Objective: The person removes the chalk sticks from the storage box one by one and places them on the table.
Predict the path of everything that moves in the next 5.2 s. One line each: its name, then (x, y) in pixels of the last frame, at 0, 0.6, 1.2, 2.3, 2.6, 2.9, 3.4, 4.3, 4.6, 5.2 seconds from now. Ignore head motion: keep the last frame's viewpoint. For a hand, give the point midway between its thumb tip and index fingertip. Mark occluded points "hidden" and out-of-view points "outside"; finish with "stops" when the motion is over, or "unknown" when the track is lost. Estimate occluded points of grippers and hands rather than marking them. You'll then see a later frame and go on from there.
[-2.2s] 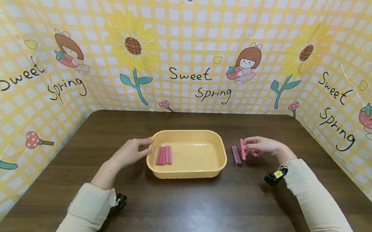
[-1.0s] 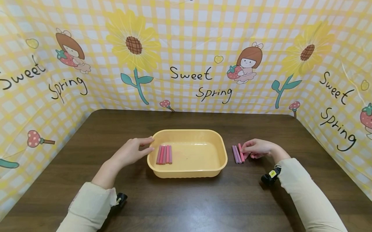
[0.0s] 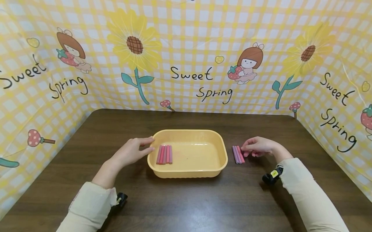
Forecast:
right hand: (235, 149) (222, 138) (204, 136) (181, 138) (177, 140) (174, 141) (169, 147) (166, 153) stops

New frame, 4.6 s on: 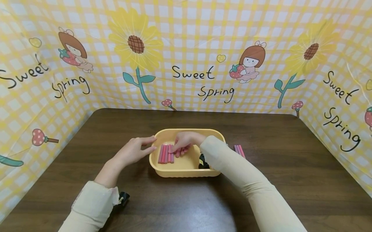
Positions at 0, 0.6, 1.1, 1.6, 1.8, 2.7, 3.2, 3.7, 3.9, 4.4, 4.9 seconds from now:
lilac pink chalk stick: (173, 153) (174, 154) (177, 149) (183, 140) (187, 138) (202, 136) (209, 138) (218, 138) (222, 138) (229, 139) (236, 141)
right hand: (167, 153) (168, 153) (171, 148) (178, 139) (181, 137) (195, 135) (202, 136) (210, 136) (214, 136) (221, 136) (228, 138)

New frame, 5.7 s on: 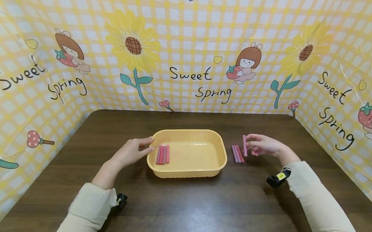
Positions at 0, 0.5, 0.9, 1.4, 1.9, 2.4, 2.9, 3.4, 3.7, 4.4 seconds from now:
lilac pink chalk stick: (245, 146) (248, 148) (245, 151) (244, 152) stops
right hand: (237, 142) (240, 145) (238, 147) (236, 149) (236, 150) (237, 149) (230, 140) (216, 135) (205, 134) (186, 136)

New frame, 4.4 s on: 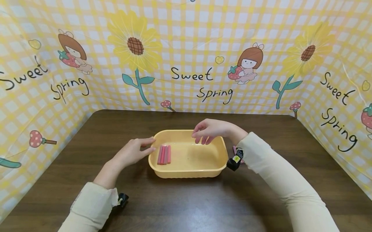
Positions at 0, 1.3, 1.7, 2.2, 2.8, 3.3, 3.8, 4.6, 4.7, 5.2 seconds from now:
bright pink chalk stick: (169, 155) (169, 155) (169, 155) (169, 155) (170, 154) (173, 148) (178, 142) (190, 140) (192, 139) (200, 140)
right hand: (187, 136) (167, 148) (165, 152) (163, 153) (164, 153) (167, 146) (172, 140) (184, 137) (185, 137) (194, 138)

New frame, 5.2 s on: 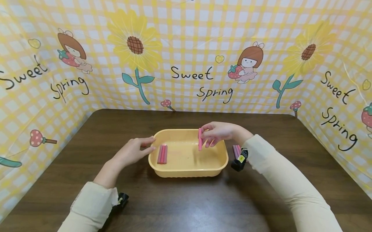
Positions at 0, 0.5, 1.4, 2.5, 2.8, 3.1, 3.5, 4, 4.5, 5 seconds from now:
bright pink chalk stick: (200, 139) (210, 140) (226, 140) (243, 144) (246, 146) (247, 147) (249, 151) stops
right hand: (193, 137) (203, 138) (218, 138) (235, 142) (237, 143) (239, 144) (240, 148) (239, 149) (240, 148) (233, 138)

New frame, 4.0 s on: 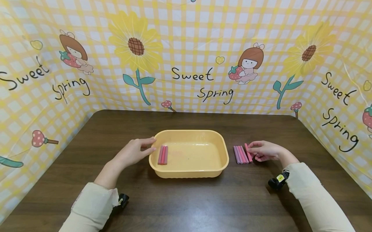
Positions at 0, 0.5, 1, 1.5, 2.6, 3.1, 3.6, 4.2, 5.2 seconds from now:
right hand: (240, 150) (241, 149) (233, 139) (218, 136) (186, 137) (175, 140) (167, 144) (165, 151) (161, 154)

